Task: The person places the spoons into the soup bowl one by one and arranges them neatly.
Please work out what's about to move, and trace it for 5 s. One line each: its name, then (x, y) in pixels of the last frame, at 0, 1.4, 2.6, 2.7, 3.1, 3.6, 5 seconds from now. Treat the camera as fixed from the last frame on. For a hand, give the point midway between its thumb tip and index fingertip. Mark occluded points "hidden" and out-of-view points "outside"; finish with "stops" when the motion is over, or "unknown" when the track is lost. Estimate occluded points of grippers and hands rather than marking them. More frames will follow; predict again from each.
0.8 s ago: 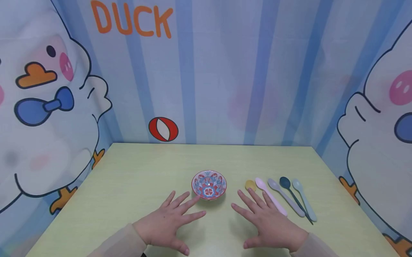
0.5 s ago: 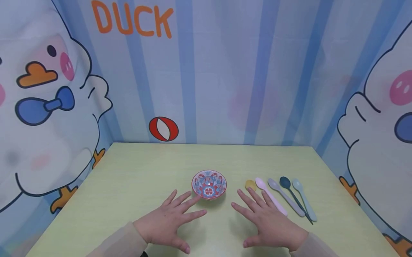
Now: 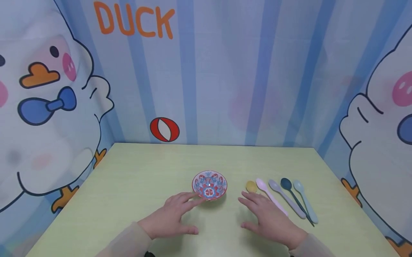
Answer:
yellow spoon: (256, 192) (256, 192) (258, 200) (258, 200) (259, 200) (258, 199) (252, 183)
left hand: (202, 208) (198, 180) (201, 182) (201, 182) (201, 182) (201, 182) (208, 185)
right hand: (237, 204) (251, 195) (258, 203) (259, 205) (262, 207) (262, 207) (258, 172)

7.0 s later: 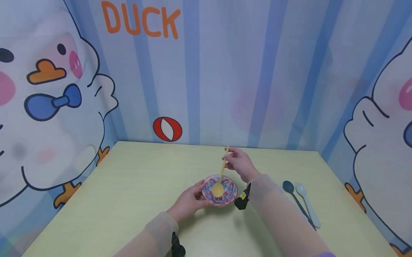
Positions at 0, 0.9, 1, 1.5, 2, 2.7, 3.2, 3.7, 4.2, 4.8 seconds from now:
yellow spoon: (222, 173) (214, 182) (215, 182) stops
right hand: (223, 151) (211, 160) (212, 160) (213, 161) (213, 162) (220, 159) (235, 163) (250, 169) (261, 176) (270, 191)

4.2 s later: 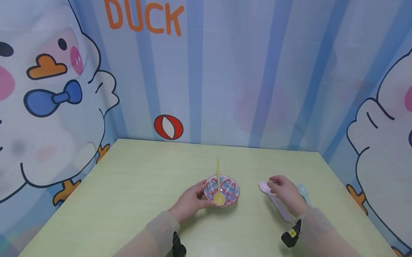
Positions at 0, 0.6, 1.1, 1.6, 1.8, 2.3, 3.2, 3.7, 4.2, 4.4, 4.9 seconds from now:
pink spoon: (275, 200) (275, 200) (272, 199) (273, 200) (272, 200) (271, 199) (268, 199) (269, 196) (267, 193) (267, 191) (269, 189)
right hand: (263, 177) (271, 191) (273, 202) (274, 205) (274, 207) (272, 208) (271, 206) (270, 198) (270, 188) (270, 186) (270, 180)

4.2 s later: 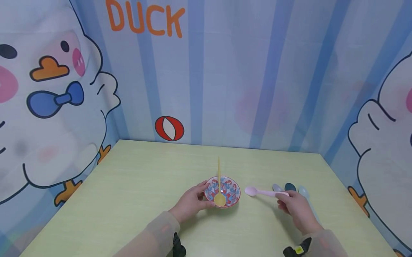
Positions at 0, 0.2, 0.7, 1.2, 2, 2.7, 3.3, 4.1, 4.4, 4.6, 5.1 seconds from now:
pink spoon: (267, 193) (266, 192) (266, 190) (267, 190) (266, 186) (257, 180) (248, 178) (235, 178) (233, 180) (231, 181) (229, 182)
right hand: (271, 190) (271, 187) (271, 181) (272, 176) (269, 167) (260, 162) (250, 159) (237, 159) (234, 161) (234, 162) (230, 163)

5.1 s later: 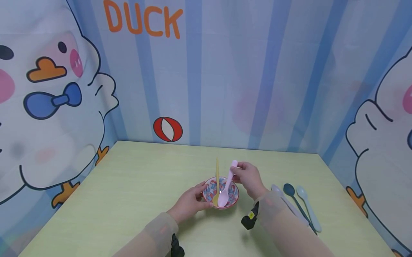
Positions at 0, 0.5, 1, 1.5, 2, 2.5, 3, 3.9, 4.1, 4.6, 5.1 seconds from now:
pink spoon: (228, 183) (225, 183) (223, 183) (223, 183) (220, 185) stops
right hand: (229, 164) (226, 164) (225, 163) (224, 163) (220, 165) (218, 168) (221, 166) (236, 169) (238, 170) (246, 174) (256, 179)

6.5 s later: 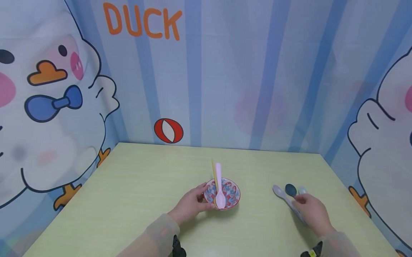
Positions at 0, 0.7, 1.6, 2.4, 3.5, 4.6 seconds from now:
lavender spoon: (290, 203) (291, 204) (288, 204) (285, 204) (276, 189) (270, 184)
right hand: (287, 194) (290, 203) (288, 209) (286, 212) (280, 188) (273, 170)

